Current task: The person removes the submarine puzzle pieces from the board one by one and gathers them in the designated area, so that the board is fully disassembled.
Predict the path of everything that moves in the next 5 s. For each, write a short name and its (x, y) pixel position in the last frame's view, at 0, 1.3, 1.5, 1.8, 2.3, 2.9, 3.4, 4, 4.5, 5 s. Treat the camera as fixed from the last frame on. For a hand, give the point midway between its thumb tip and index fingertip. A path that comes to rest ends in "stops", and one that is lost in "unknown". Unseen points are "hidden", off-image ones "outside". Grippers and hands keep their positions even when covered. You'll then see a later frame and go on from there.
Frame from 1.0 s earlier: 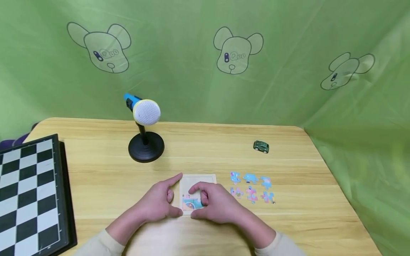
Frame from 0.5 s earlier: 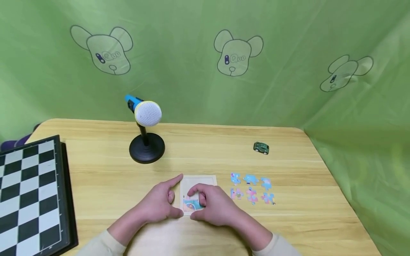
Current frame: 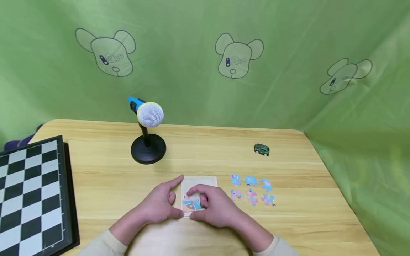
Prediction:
blue and orange corner puzzle piece: (189, 204) (190, 202) (191, 201) (193, 199) (199, 200) (228, 210) (238, 214) (238, 214) hidden hidden
right hand: (199, 205) (202, 203) (203, 198) (203, 198) (208, 201) (239, 211) (249, 215) (242, 211) (216, 203) (212, 202)

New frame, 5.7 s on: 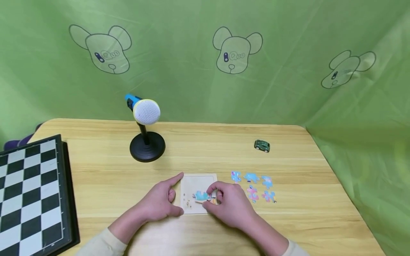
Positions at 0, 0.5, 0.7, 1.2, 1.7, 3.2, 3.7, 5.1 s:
mostly blue edge puzzle piece: (202, 197) (230, 209) (243, 211) (254, 212) (254, 213) hidden hidden (255, 213)
mostly orange corner puzzle piece: (213, 201) (213, 201) (213, 201) (213, 201) (213, 201) (207, 197) (221, 201) (274, 213)
right hand: (215, 199) (243, 211) (256, 213) (267, 212) (264, 210) (219, 198) (232, 202) (283, 213)

